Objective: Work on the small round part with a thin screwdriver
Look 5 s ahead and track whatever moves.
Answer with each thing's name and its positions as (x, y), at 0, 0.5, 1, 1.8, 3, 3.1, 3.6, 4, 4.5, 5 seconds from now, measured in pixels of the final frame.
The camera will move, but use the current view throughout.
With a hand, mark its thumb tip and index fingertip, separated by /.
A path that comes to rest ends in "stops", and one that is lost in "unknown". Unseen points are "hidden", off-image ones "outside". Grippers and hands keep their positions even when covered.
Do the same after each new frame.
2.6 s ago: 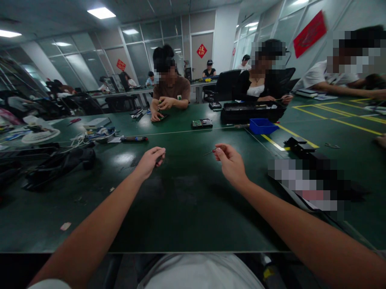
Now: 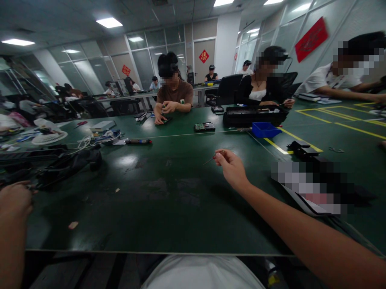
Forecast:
thin red-handled screwdriver: (213, 158) (211, 162) (214, 172) (209, 162) (211, 162) (211, 161) (211, 161) (211, 162) (220, 159) (220, 162)
black cylindrical part with silver rim: hidden (121, 154) (193, 167) (192, 166) (193, 168) (192, 167) (193, 169) (191, 169) (188, 164) (197, 176)
small round insert: hidden hidden (194, 166) (195, 165) (196, 166) (195, 165) (196, 168) (202, 175) stops
right hand: (215, 153)/(214, 153) (214, 155)/(212, 157) (211, 159)/(214, 165) (211, 158)/(216, 165) (218, 151)/(216, 156) (220, 151)/(218, 155) (217, 155)/(214, 157) (214, 157)/(212, 159) (212, 158)/(210, 158) (211, 160)/(209, 161)

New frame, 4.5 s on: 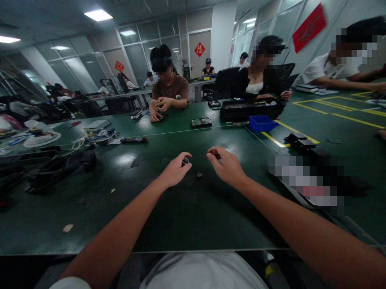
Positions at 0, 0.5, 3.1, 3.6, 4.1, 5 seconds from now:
thin red-handled screwdriver: (216, 155) (216, 157) (213, 158) (213, 159) (214, 160) (202, 168)
black cylindrical part with silver rim: (185, 161) (194, 172) hidden hidden (72, 176) (194, 166)
small round insert: (200, 175) (198, 172) hidden hidden hidden (196, 165)
left hand: (192, 165)/(192, 157) (200, 178)/(201, 175) unknown
right hand: (208, 154)/(206, 154) (207, 156)/(206, 158) (205, 158)/(204, 159) (205, 158)/(204, 159) (204, 159)/(203, 159) (204, 161)/(205, 165)

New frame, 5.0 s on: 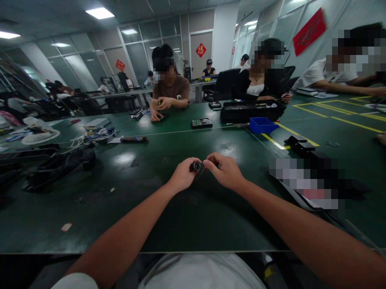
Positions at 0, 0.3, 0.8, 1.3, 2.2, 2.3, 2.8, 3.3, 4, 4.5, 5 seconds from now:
thin red-handled screwdriver: (203, 169) (211, 157) (208, 161) (207, 159) (211, 156) stops
left hand: (197, 170)/(202, 164) (196, 171)/(200, 160) (197, 169)/(199, 159) stops
right hand: (205, 161)/(206, 166) (219, 151)/(214, 152) (209, 156)/(217, 162) (210, 158)/(207, 157) (221, 143)/(218, 149) (220, 145)/(217, 149) (212, 150)/(214, 154) (215, 151)/(212, 151) (220, 146)/(217, 149) (215, 151)/(213, 152) (216, 150)/(213, 152)

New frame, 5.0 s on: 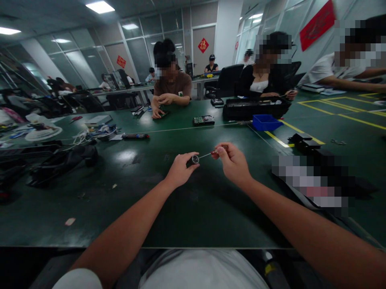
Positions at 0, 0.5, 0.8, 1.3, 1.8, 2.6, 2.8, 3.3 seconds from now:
black cylindrical part with silver rim: (193, 161) (193, 162) (192, 159) (191, 162) (192, 164) (188, 163) (190, 168) (189, 165)
small round insert: (195, 159) (195, 160) (194, 158) (194, 161) (196, 164) (192, 168) hidden hidden
left hand: (197, 164)/(199, 154) (198, 166)/(199, 157) (196, 164)/(198, 154) (195, 166)/(199, 158) (194, 168)/(198, 161) (192, 165)/(194, 162) (194, 170)/(196, 164) (192, 169)/(191, 167)
right hand: (218, 147)/(215, 149) (215, 151)/(211, 153) (219, 145)/(217, 148) (220, 144)/(217, 148) (213, 150)/(211, 153) (213, 150)/(211, 152) (212, 151)/(211, 154) (212, 153)/(210, 155)

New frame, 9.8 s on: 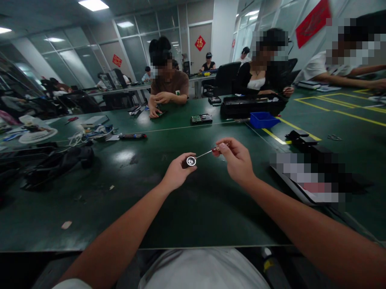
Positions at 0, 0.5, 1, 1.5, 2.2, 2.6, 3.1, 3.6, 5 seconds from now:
thin red-handled screwdriver: (210, 151) (208, 154) (208, 155) (206, 158) (206, 155) (208, 153) stops
right hand: (219, 144)/(216, 144) (214, 149)/(211, 149) (214, 150)/(212, 151) (207, 154)/(213, 160) (211, 150)/(209, 149) (216, 142)/(215, 147) (214, 146)/(211, 148) (214, 144)/(211, 150) (216, 142)/(214, 150)

